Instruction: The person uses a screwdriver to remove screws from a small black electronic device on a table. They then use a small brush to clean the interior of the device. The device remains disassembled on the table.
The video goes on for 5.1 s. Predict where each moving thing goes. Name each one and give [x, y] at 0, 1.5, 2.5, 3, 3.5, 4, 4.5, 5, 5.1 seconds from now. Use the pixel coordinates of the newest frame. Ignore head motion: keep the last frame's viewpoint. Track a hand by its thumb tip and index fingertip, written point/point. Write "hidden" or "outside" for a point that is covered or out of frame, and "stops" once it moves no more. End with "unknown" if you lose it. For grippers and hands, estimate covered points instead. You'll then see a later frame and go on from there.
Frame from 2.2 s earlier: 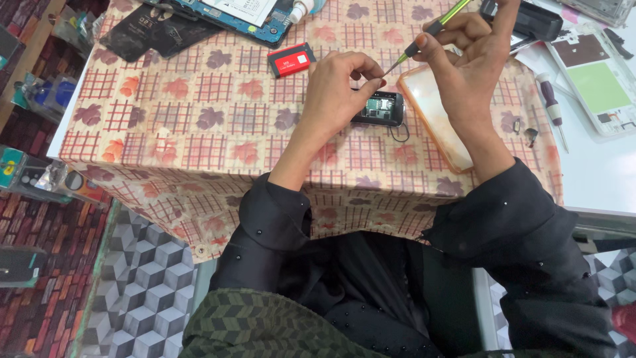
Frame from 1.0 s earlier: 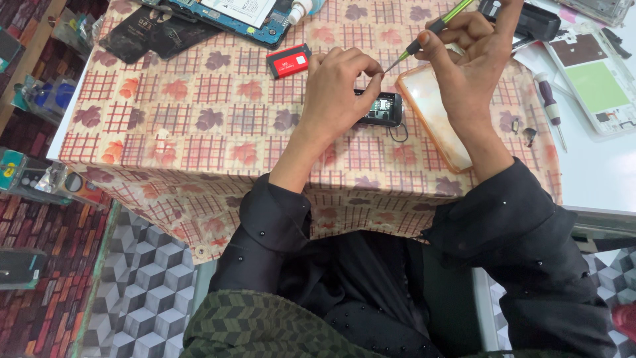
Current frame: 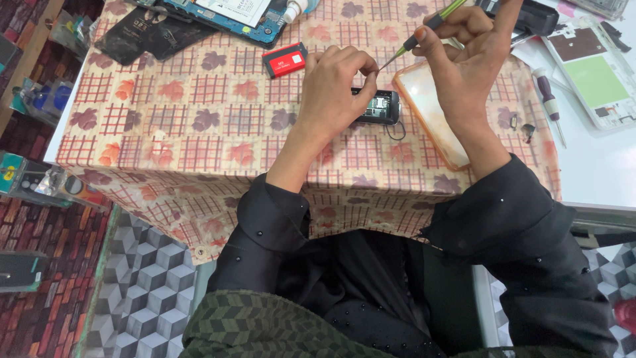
green and black screwdriver: [423, 32] [418, 34] [429, 43] [431, 37] [424, 41] [423, 43] [417, 44] [410, 47] [410, 49]
small black phone with open back: [369, 106] [369, 106] [365, 105] [361, 98] [368, 97] [361, 93] [353, 88] stops
left hand: [373, 77]/[371, 75] [371, 79]/[370, 76] [361, 89]/[363, 89] [354, 84]/[367, 84] [365, 88]/[370, 84] [381, 91]/[374, 88] stops
right hand: [430, 43]/outside [417, 43]/outside [434, 40]/outside [425, 39]/outside [412, 46]/outside [412, 48]/outside [406, 48]/outside [405, 52]/outside [401, 54]/[438, 3]

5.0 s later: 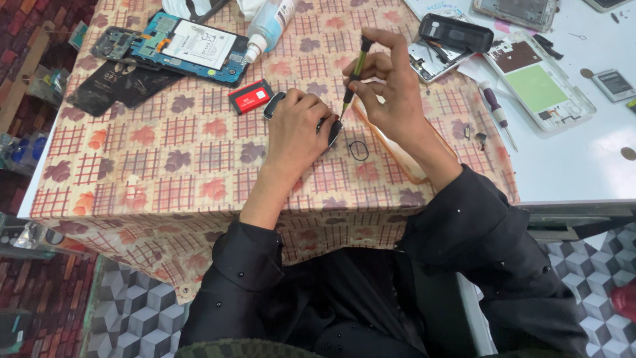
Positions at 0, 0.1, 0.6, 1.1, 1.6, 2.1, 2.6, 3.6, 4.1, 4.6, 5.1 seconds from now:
green and black screwdriver: [354, 80] [354, 81] [351, 80] [344, 85] [354, 83] [340, 91] [350, 87] [357, 78] [367, 69] stops
small black phone with open back: [306, 120] [306, 120] [305, 120] [303, 120] [306, 119] [310, 117] [312, 105] [311, 105] [308, 101] [321, 92] [316, 87]
left hand: [333, 119]/[327, 116] [334, 119]/[328, 116] [332, 121]/[326, 118] [329, 122]/[326, 117] [331, 122]/[329, 117] [326, 127]/[328, 119] [311, 124]/[331, 112] [323, 125]/[328, 109] [330, 131]/[318, 122] [322, 121]/[319, 97] [313, 114]/[311, 93]
right hand: [351, 84]/[369, 37] [348, 85]/[371, 41] [346, 92]/[368, 46] [346, 100]/[356, 49] [343, 102]/[377, 46] [347, 105]/[351, 57] [333, 106]/[367, 50] [342, 94]/[382, 43] [349, 85]/[396, 33] stops

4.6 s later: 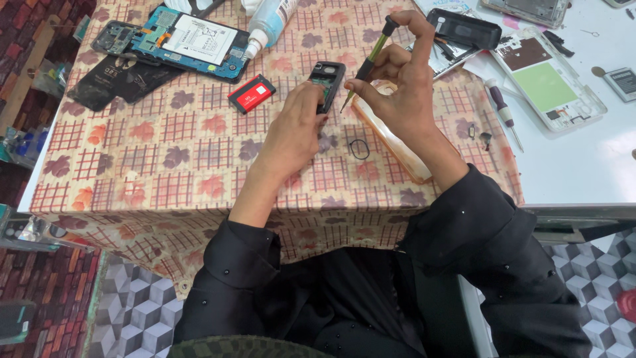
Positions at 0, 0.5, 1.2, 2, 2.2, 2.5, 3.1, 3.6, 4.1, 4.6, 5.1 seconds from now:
small black phone with open back: [322, 88] [316, 84] [325, 95] [311, 110] [312, 110] [312, 111] [311, 112] [315, 108] [308, 106] stops
left hand: [322, 118]/[319, 93] [313, 111]/[312, 89] [311, 126]/[329, 100] [313, 110]/[319, 104] [314, 114]/[318, 107] [314, 114]/[318, 107] [309, 108]/[309, 103] [305, 108]/[297, 93] [311, 114]/[325, 93] [309, 118]/[323, 100] [310, 117]/[322, 102]

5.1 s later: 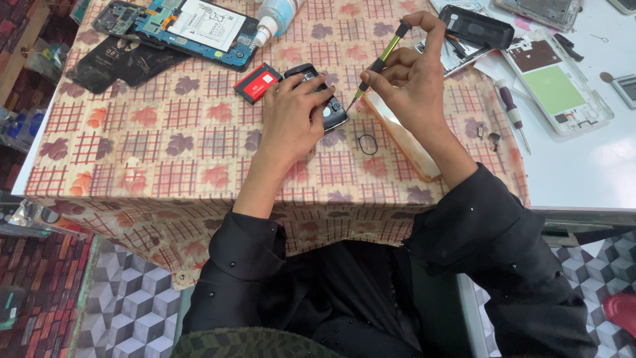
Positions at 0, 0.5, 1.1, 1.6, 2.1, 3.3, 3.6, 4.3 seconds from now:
green and black screwdriver: [379, 63] [378, 64] [377, 66] [367, 67] [369, 65] [366, 71] [363, 75] [361, 79]
left hand: [319, 108]/[331, 93] [319, 108]/[331, 93] [341, 120]/[333, 90] [331, 113]/[336, 90] [344, 116]/[333, 95] [329, 109]/[335, 93] [320, 108]/[333, 90] [322, 110]/[337, 91]
right hand: [368, 73]/[411, 28] [367, 74]/[408, 30] [364, 75]/[406, 30] [361, 84]/[388, 34] [359, 79]/[395, 24] [356, 85]/[391, 34] [349, 90]/[386, 40] [345, 99]/[376, 53]

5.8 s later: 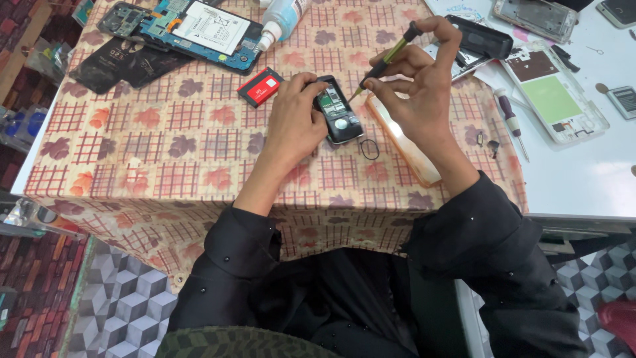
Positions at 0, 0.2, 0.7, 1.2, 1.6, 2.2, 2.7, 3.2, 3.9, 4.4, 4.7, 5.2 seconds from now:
green and black screwdriver: [384, 63] [377, 66] [370, 71] [373, 69] [395, 62] [388, 69] [391, 78] [389, 78] [387, 80] stops
left hand: [312, 114]/[323, 87] [321, 116]/[324, 94] [324, 118]/[326, 95] [326, 120]/[328, 97] [348, 128]/[338, 120] [333, 115]/[329, 105] [343, 120]/[349, 110] [343, 120]/[350, 109] [342, 119]/[349, 111] [344, 120]/[349, 111] [347, 127]/[348, 112] [345, 129]/[348, 111]
right hand: [369, 80]/[418, 36] [369, 83]/[408, 43] [362, 87]/[395, 43] [364, 84]/[401, 47] [383, 74]/[430, 35] [373, 85]/[419, 39] [374, 94]/[418, 52] [373, 96]/[418, 52] [372, 97]/[414, 57] [371, 101]/[410, 59] stops

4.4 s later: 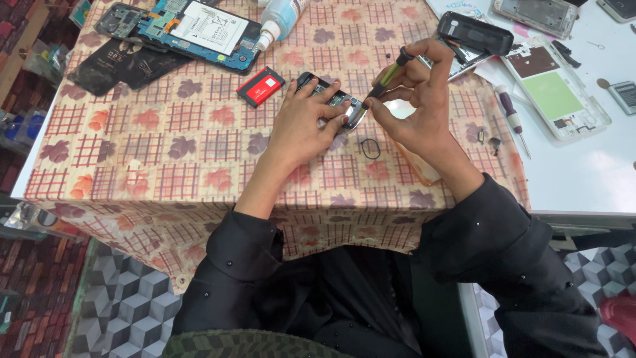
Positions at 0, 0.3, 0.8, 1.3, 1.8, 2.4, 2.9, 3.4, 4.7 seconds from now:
green and black screwdriver: [385, 82] [381, 83] [384, 80] [382, 82] [380, 82] [368, 88] [379, 78] stops
right hand: [371, 100]/[410, 57] [365, 100]/[407, 57] [366, 99]/[411, 55] [366, 100]/[408, 57] [365, 100]/[405, 51] [367, 107]/[389, 69] [361, 98]/[393, 45] [371, 95]/[391, 47] [368, 96]/[393, 52]

